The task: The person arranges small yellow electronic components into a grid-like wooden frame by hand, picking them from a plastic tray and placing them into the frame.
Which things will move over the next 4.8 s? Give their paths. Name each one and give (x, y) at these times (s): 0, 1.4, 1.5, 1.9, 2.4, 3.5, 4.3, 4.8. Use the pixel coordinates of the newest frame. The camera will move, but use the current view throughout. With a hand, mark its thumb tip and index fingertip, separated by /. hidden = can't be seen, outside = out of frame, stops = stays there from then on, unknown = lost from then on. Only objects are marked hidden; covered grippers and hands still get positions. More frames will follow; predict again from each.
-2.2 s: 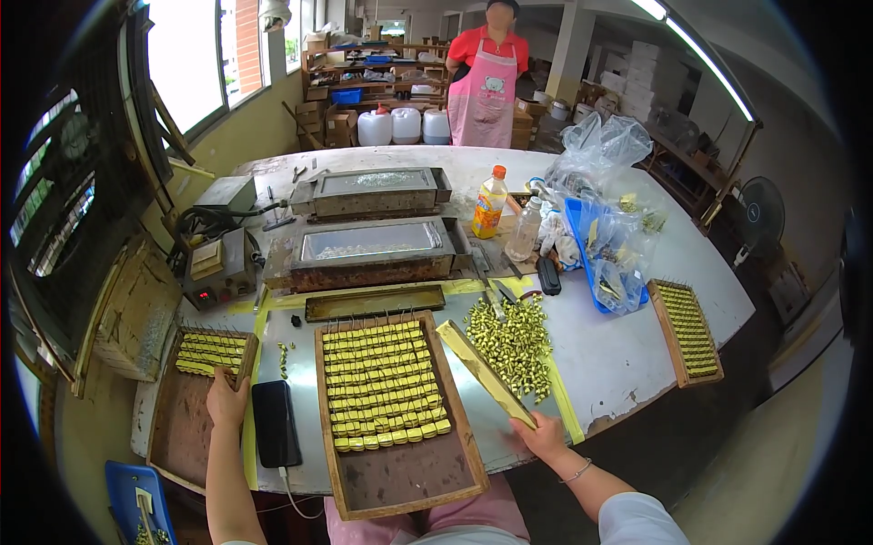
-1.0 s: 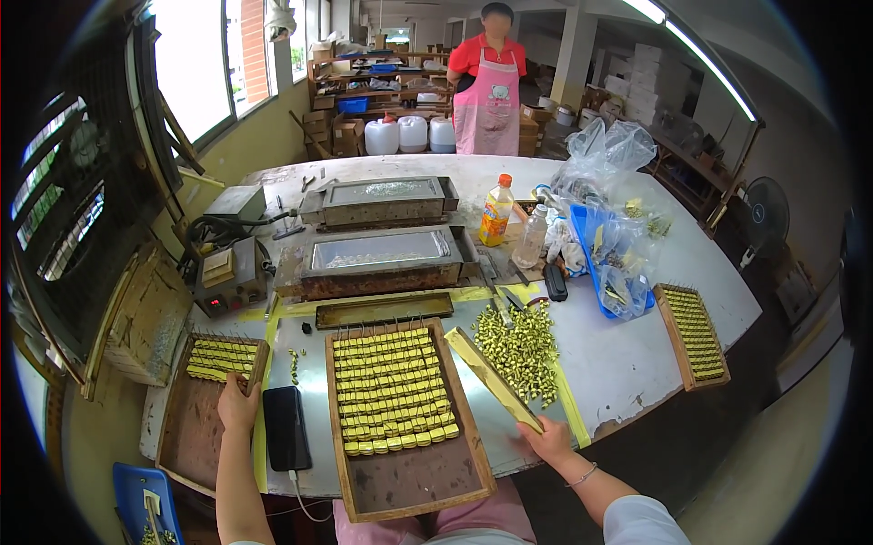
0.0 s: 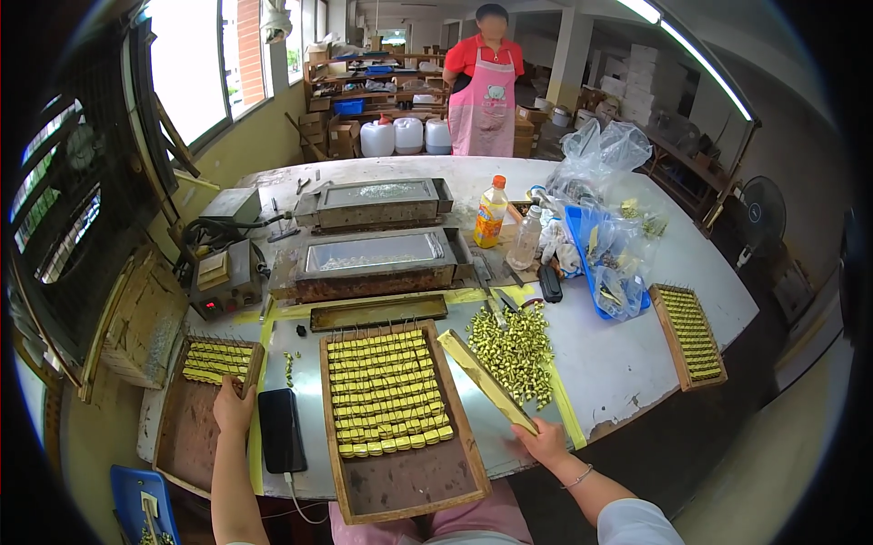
long yellow-taped wooden stick: (488, 383) (473, 382) (471, 382) (463, 388) (478, 387) (469, 395) stops
right hand: (510, 430)/(527, 433) (492, 428)/(506, 429) (492, 429)/(504, 429) (480, 436)/(493, 437) (500, 432)/(513, 433) (493, 441)/(506, 443) stops

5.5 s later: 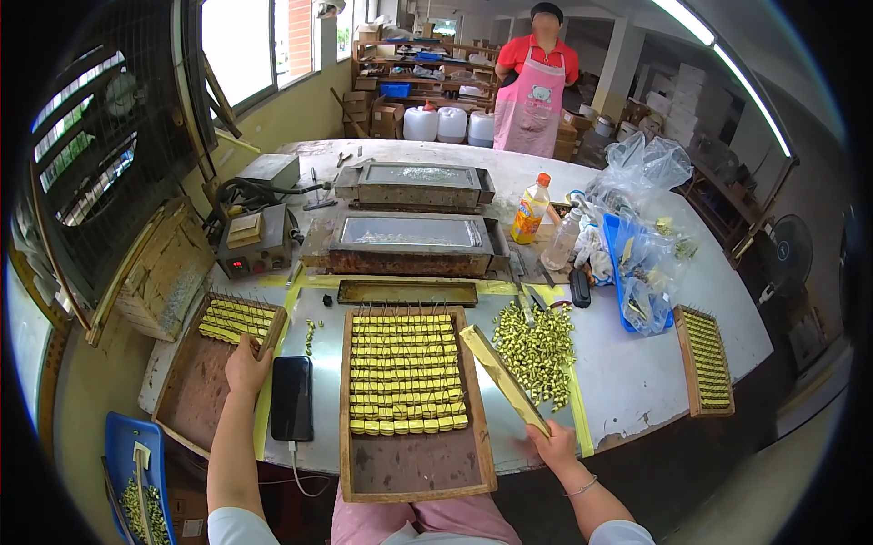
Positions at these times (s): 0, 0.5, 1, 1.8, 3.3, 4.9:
long yellow-taped wooden stick: (506, 380) (505, 381) (501, 385) (394, 424) (441, 437) (455, 440)
row of yellow components with wire leads: (409, 426) (409, 426) (409, 426) (409, 426) (417, 453) (407, 453)
left hand: (268, 352)/(254, 346) (269, 351)/(254, 346) (269, 356)/(256, 355) (263, 355)/(252, 356) (409, 429)/(408, 423) (417, 434)/(418, 424)
right hand: (525, 428)/(539, 434) (523, 428)/(535, 433) (518, 430)/(532, 435) (434, 431)/(457, 421) (463, 431)/(475, 412) (446, 430)/(443, 422)

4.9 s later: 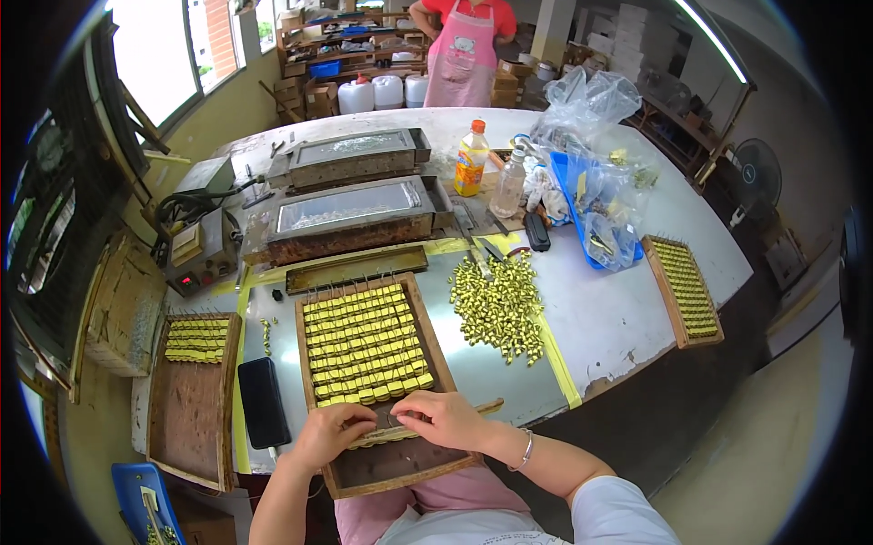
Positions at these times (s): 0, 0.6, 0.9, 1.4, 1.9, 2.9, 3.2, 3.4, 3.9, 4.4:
long yellow-taped wooden stick: (416, 428) (431, 423) (420, 427) (359, 447) (357, 438) (427, 422) (451, 424) (461, 426) (477, 429) (488, 433)
row of yellow components with wire leads: (386, 439) (392, 437) (385, 439) (377, 443) (377, 441) (394, 436) (401, 440) (407, 440) (412, 442) (418, 445)
left hand: (372, 427)/(372, 416) (386, 426)/(390, 418) (380, 427)/(386, 418) (332, 442)/(337, 432) (333, 434)/(337, 422) (363, 428)/(363, 421) (380, 431)/(383, 423) (392, 430)/(392, 420) (391, 436)/(392, 427) (393, 441)/(399, 431)
right hand: (402, 419)/(397, 410) (419, 416)/(414, 410) (412, 419)/(408, 411) (352, 442)/(350, 429) (349, 431)/(346, 420) (446, 405)/(443, 390) (460, 407)/(453, 398) (468, 409)/(460, 400) (485, 411)/(473, 405) (503, 414)/(490, 408)

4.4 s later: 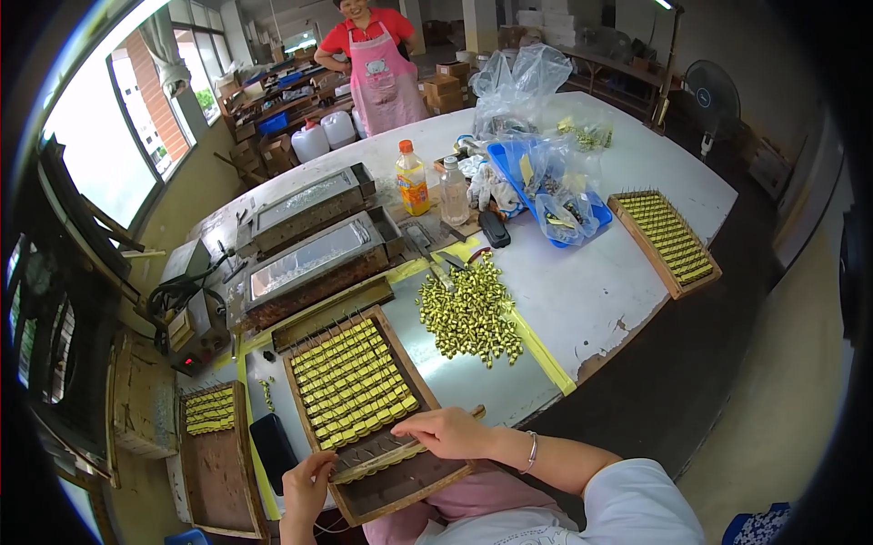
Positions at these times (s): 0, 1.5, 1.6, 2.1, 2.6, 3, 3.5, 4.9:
long yellow-taped wooden stick: (406, 451) (290, 474) (291, 476) (286, 468) (281, 467) (281, 475) (282, 476) (317, 462)
row of yellow components with wire leads: (383, 466) (290, 486) (291, 487) (287, 481) (280, 480) (279, 486) (283, 484) (310, 471)
left hand: (327, 465)/(330, 457) (249, 493)/(255, 484) (250, 494)/(256, 486) (251, 487)/(256, 482) (262, 480)/(267, 470) (293, 490)/(294, 477) (295, 485)/(295, 472) (328, 468)/(327, 454)
right hand: (412, 434)/(396, 429) (337, 470)/(347, 462) (338, 471)/(348, 465) (328, 472)/(342, 462) (323, 471)/(333, 462) (310, 483)/(324, 473) (304, 467)/(302, 452) (332, 444)/(326, 433)

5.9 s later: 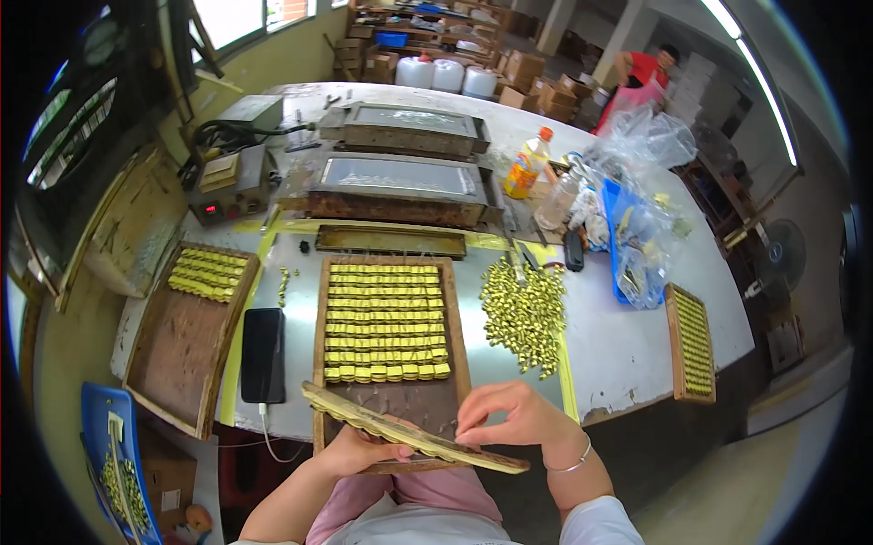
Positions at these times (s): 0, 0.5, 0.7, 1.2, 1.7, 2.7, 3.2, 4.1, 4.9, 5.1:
long yellow-taped wooden stick: (411, 436) (377, 447) (370, 432) (345, 388) (331, 382) (351, 373) (344, 356) (333, 373) (309, 381) (304, 392)
row of yellow components with wire leads: (390, 440) (353, 449) (349, 437) (328, 392) (315, 386) (333, 376) (328, 361) (318, 378) (295, 386) (290, 397)
flat metal scraper: (514, 252) (514, 252) (514, 252) (503, 232) (513, 209) (348, 193) (326, 194) (351, 190) (367, 204) (401, 201)
left hand: (409, 448)/(409, 432) (377, 466)/(387, 447) (371, 452)/(378, 431) (346, 400)/(355, 384) (333, 391)/(346, 374) (355, 381)/(361, 366) (354, 367)/(363, 352) (338, 380)/(347, 365) (312, 387)/(325, 376) (305, 400)/(317, 384)
right hand: (464, 440)/(465, 434) (453, 398)/(446, 401) (459, 365)/(455, 369) (471, 237)/(480, 237) (467, 220)/(480, 219) (317, 175)/(318, 181) (303, 178)/(303, 183) (306, 179)/(305, 185) (303, 199)/(304, 205) (319, 205)/(322, 207)

